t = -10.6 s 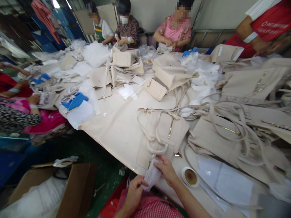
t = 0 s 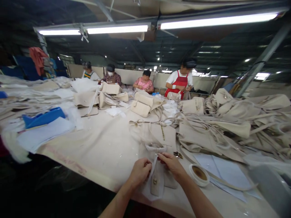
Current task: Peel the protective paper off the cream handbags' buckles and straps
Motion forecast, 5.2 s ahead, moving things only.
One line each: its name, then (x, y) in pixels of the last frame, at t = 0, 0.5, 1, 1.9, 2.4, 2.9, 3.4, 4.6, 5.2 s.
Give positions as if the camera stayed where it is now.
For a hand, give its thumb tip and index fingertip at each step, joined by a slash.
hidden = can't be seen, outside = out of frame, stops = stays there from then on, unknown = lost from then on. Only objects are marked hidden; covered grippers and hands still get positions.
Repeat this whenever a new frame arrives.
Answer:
white protective paper: (155, 180) (161, 177) (163, 181) (161, 182) (160, 181) (160, 182) (160, 177) (165, 167) (166, 171)
left hand: (151, 166)/(151, 168) (162, 167)/(158, 167) (163, 172)/(162, 168) (165, 181)/(163, 179) (164, 182)/(163, 179) (166, 184)/(165, 180) (166, 187)/(168, 182) (174, 184)/(173, 178) (171, 173)/(170, 171)
right hand: (157, 154)/(157, 159) (157, 154)/(158, 158) (165, 171)/(158, 173) (174, 181)/(172, 182) (167, 190)/(168, 190) (171, 192)/(171, 189) (166, 185)/(164, 183) (176, 186)/(174, 172) (181, 187)/(188, 182)

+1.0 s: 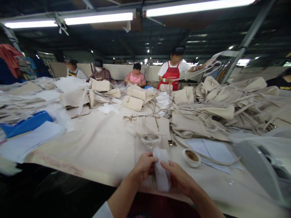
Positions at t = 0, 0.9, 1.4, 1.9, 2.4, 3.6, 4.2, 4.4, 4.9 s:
white protective paper: (161, 170) (159, 170) (159, 170) (159, 170) (158, 167) (162, 157) (163, 160) (164, 166) (163, 166)
left hand: (159, 161)/(158, 158) (161, 169)/(160, 168) (161, 170)/(160, 168) (163, 172)/(162, 168) (163, 174)/(165, 170) (169, 171)/(169, 165) (167, 161)/(166, 159) (166, 162)/(165, 159) unknown
right hand: (161, 160)/(155, 163) (169, 168)/(168, 169) (164, 177)/(165, 177) (168, 178)/(168, 176) (163, 173)/(161, 171) (172, 172)/(169, 160) (176, 173)/(183, 167) (178, 173)/(172, 170) (170, 177)/(169, 174)

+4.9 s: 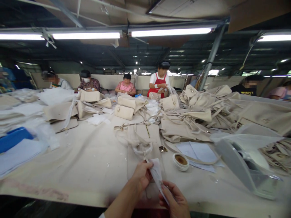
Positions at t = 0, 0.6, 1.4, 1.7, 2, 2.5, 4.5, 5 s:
white protective paper: (157, 176) (155, 178) (152, 186) (144, 185) (142, 187) (141, 171) hidden hidden
right hand: (162, 185)/(162, 182) (157, 192)/(154, 187) (157, 186)/(153, 195) (150, 180)/(153, 190) (140, 162)/(144, 163) (141, 158)/(142, 162) (239, 164)/(235, 167) unknown

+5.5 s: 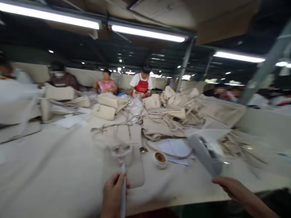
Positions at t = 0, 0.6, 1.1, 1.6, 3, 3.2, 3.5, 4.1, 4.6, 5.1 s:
cream handbag with gold zipper: (124, 149) (124, 149) (124, 149) (124, 149) (116, 161) (97, 141) (98, 151) (113, 159) (112, 162) (113, 163)
white protective paper: (123, 191) (119, 183) (113, 199) (117, 198) (100, 160) hidden hidden hidden hidden hidden
left hand: (125, 173)/(124, 178) (125, 177)/(125, 182) (120, 173)/(118, 179) (120, 177)/(114, 180) unknown
right hand: (206, 175)/(208, 182) (124, 174)/(125, 178) (122, 179)/(125, 181) (118, 178)/(118, 174) (106, 131)/(107, 132) (111, 95)/(106, 94) (114, 105)/(106, 102) (127, 116)/(115, 114) (128, 112)/(115, 114) (129, 114)/(116, 115)

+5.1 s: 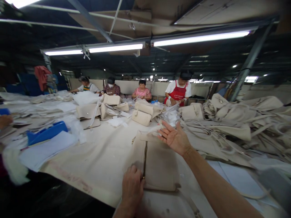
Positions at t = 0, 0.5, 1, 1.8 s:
cream handbag with gold zipper: (155, 165) (153, 163) (155, 163) (159, 160)
left hand: (140, 179)/(143, 179) (139, 179)/(142, 177) (141, 174)/(144, 173) (141, 177)/(148, 168)
right hand: (176, 122)/(162, 121) (181, 127)/(167, 127) (196, 139)/(179, 134) (191, 126)/(182, 124)

